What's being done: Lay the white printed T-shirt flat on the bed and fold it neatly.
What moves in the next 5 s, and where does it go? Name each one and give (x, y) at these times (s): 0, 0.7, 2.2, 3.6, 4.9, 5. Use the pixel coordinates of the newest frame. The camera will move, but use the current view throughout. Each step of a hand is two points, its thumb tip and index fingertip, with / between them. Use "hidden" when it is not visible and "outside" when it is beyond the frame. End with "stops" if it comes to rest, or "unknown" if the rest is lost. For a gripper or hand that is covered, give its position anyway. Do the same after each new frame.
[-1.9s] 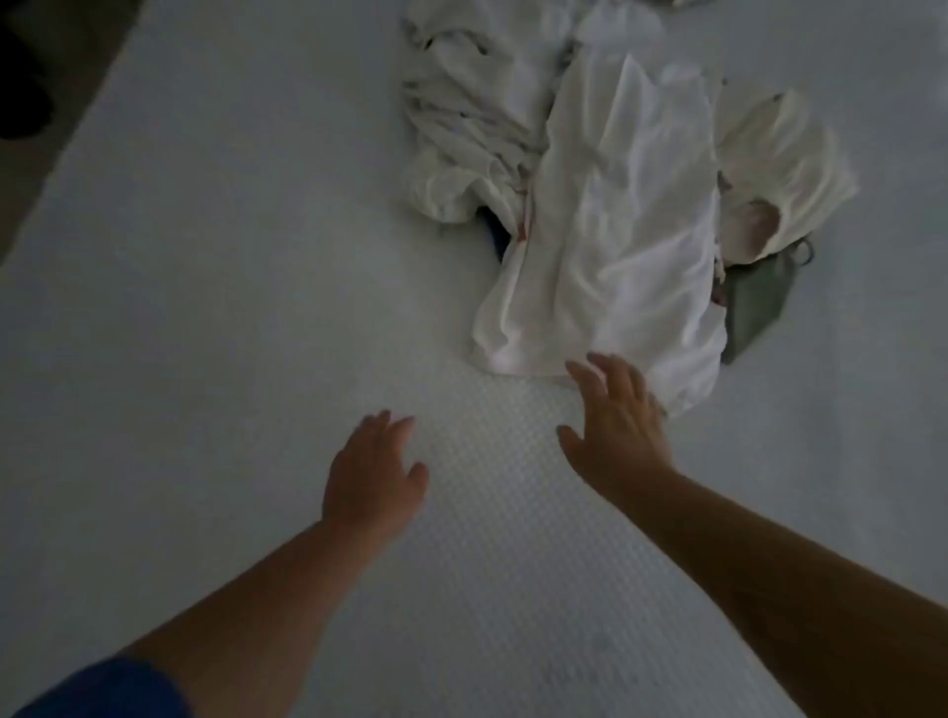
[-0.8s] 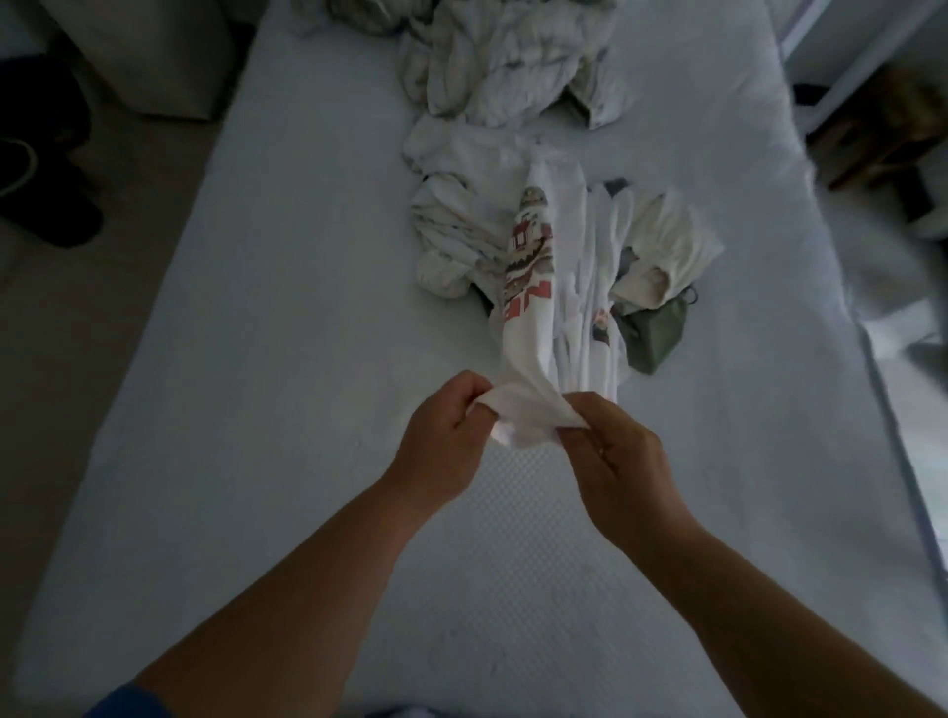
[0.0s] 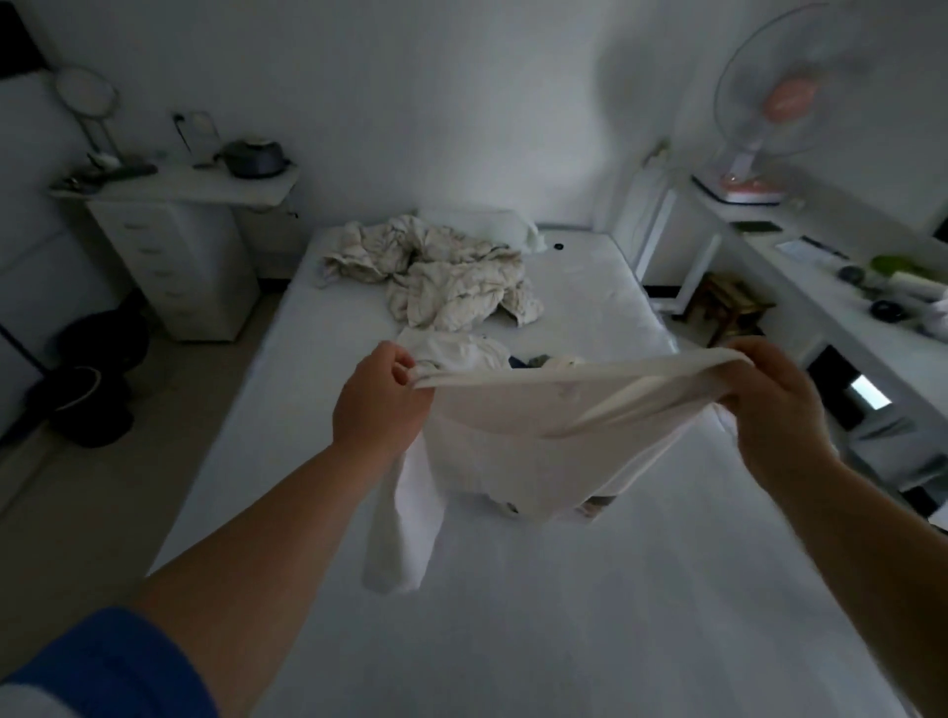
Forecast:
white printed T-shirt: (533, 444) (745, 604) (622, 630) (626, 581) (841, 627) (899, 623)
left hand: (428, 380)/(414, 376) (713, 371)/(731, 378) (620, 456)/(661, 465) (620, 425)/(639, 435) (772, 434)/(745, 444) (826, 416)/(802, 428)
right hand: (706, 367)/(705, 363) outside (644, 559)/(626, 555) (661, 475)/(673, 485) outside outside

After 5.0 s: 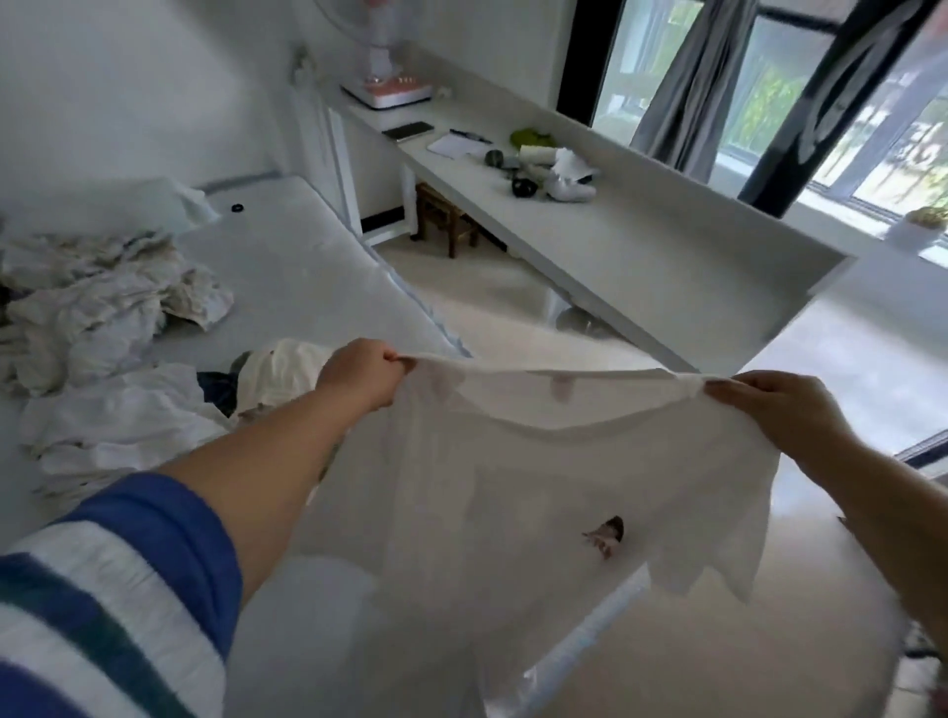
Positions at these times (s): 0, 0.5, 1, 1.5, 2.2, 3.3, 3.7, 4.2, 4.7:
white printed T-shirt: (533, 518) (686, 345) (396, 554) outside outside outside outside outside outside
left hand: (409, 360)/(393, 384) (530, 146)/(518, 162) (233, 519)/(243, 507) outside outside outside outside outside outside
right hand: (696, 387)/(704, 398) (933, 281)/(931, 295) (477, 661)/(481, 692) outside outside outside outside outside outside

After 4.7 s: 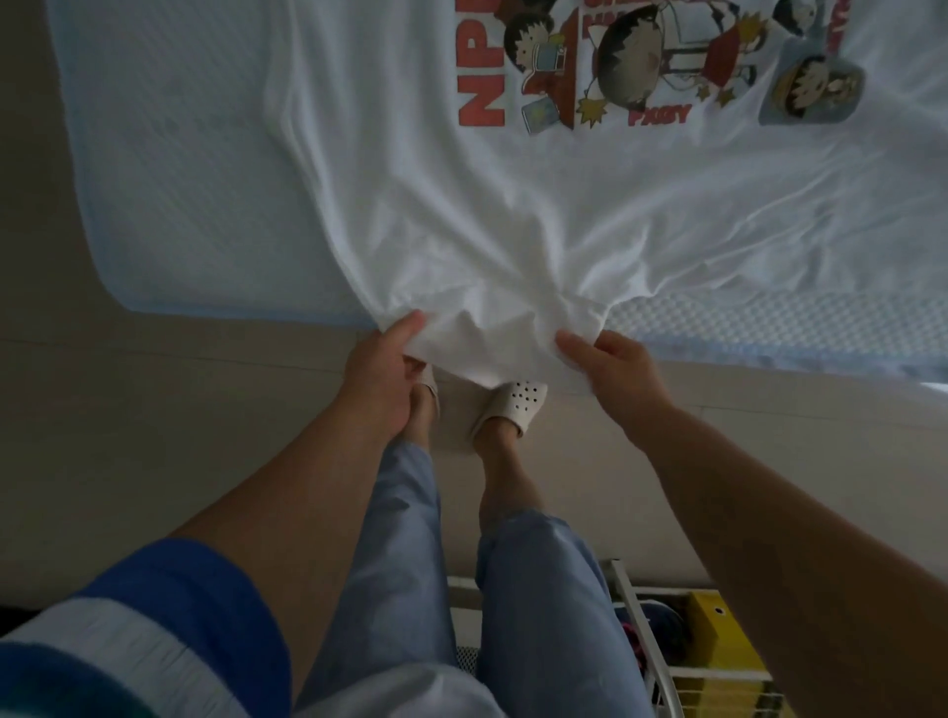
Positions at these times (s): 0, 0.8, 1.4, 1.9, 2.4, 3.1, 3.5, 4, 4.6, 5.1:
white printed T-shirt: (652, 104) (669, 89) (595, 140) (683, 83) (712, 62) (703, 106) (732, 68) (732, 68) (734, 55) (761, 27)
left hand: (420, 315)/(424, 315) (519, 337)/(516, 329) (577, 325)/(559, 284) (615, 320)/(597, 298) (640, 322)/(622, 282) (569, 367)/(576, 341) (751, 228)/(723, 176) outside outside outside
right hand: (556, 333)/(553, 342) (609, 396)/(628, 380) (576, 390)/(571, 391) (674, 423)/(673, 431) outside (939, 378)/outside outside outside outside outside

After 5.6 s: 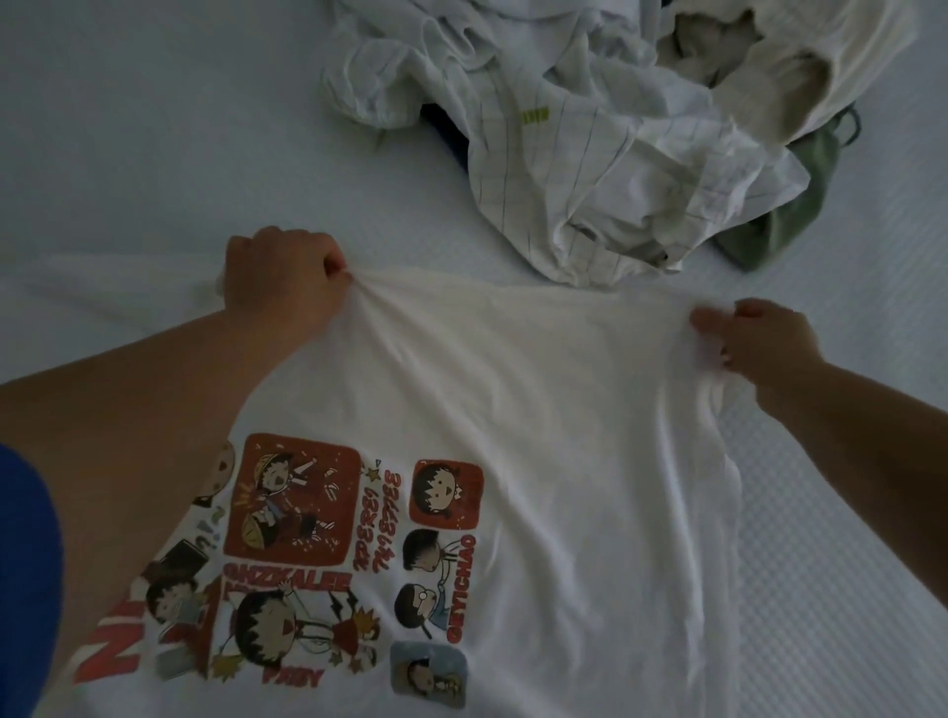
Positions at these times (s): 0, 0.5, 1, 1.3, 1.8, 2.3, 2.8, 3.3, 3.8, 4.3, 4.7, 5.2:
white printed T-shirt: (400, 518) (408, 510) (410, 510) (405, 507) (418, 505) (432, 508) (419, 512) (418, 532) (397, 544) (397, 544) (377, 530) (357, 478)
left hand: (346, 262)/(335, 260) (344, 263)/(333, 254) (377, 278)/(355, 238) (342, 235)/(336, 231) (544, 450)/(533, 372) (583, 495)/(569, 404) (599, 618)/(585, 524) (581, 663)/(580, 561) (492, 695)/(474, 600) (105, 494)/(60, 429) (35, 344)/(2, 287) (68, 232)/(53, 245)
right hand: (687, 314)/(700, 322) (705, 289)/(727, 295) (763, 264)/(766, 263) (729, 266)/(739, 269) (732, 441)/(728, 462) (746, 482)/(743, 489) (707, 655)/(710, 624) outside outside (332, 571)/(342, 576) (239, 290)/(315, 238) (208, 109)/(236, 100)

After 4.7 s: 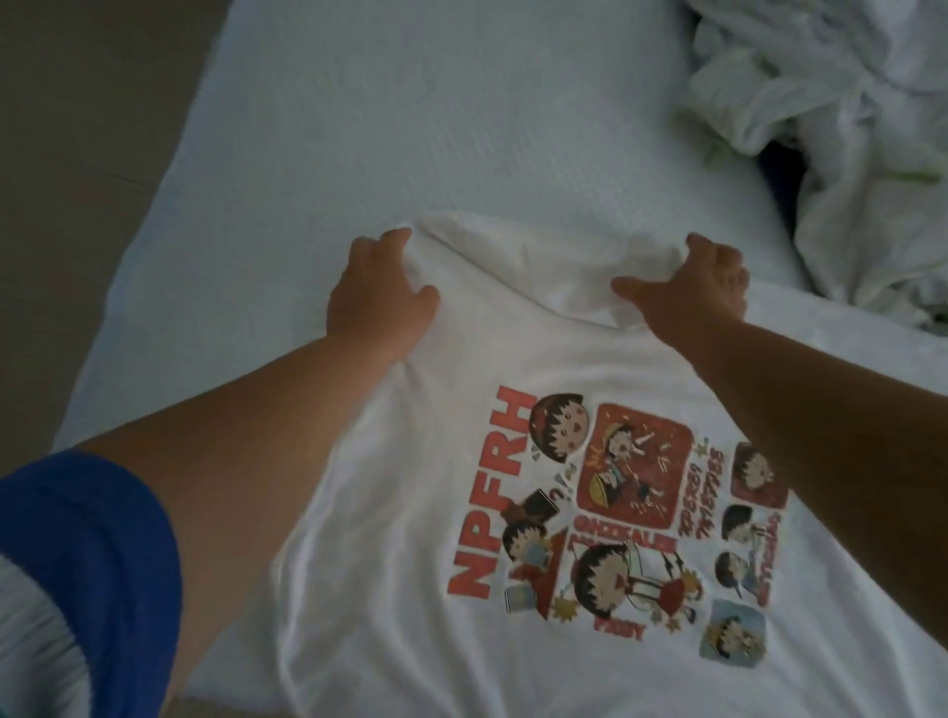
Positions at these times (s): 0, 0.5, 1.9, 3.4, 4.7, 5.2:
white printed T-shirt: (681, 511) (666, 461) (620, 385) (661, 454) (680, 541) (661, 561)
left hand: (426, 286)/(398, 227) (466, 190)/(444, 198) (571, 105)/(571, 97) (501, 177)/(486, 175) (452, 524)/(442, 519) (582, 529)/(586, 495)
right hand: (619, 276)/(683, 243) (652, 113)/(666, 108) (634, 167)/(653, 138) (667, 213)/(677, 190) (576, 595)/(562, 550) (731, 546)/(732, 544)

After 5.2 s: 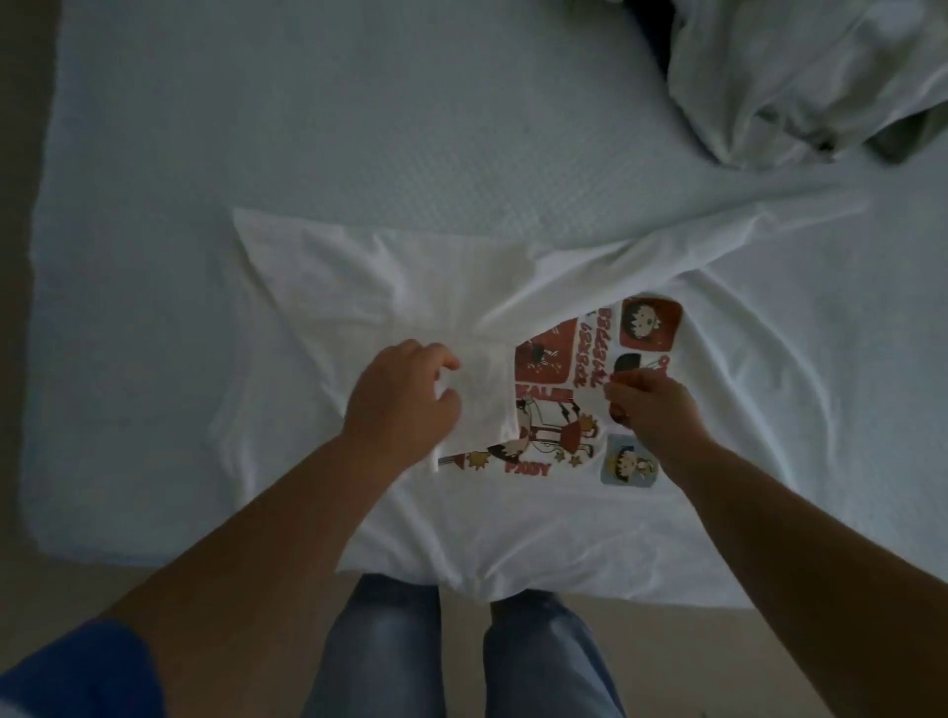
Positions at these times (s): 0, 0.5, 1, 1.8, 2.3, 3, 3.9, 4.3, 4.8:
white printed T-shirt: (548, 407) (568, 405) (578, 407) (560, 434) (573, 432) (582, 409) (587, 401) (577, 404) (568, 389)
left hand: (454, 382)/(461, 356) (542, 336)/(543, 296) (511, 335)/(523, 301) (539, 369)/(532, 353) (554, 308)/(549, 285) (572, 242)/(558, 240) (600, 307)/(603, 257) (582, 315)/(583, 261) (350, 351)/(312, 352)
right hand: (606, 384)/(605, 382) (738, 241)/(731, 242) (812, 246)/(811, 246) (825, 418)/(830, 424) (834, 400)/(817, 383) (861, 284)/(865, 296) (869, 269)/(886, 258) (716, 330)/(731, 282) (498, 402)/(524, 376)

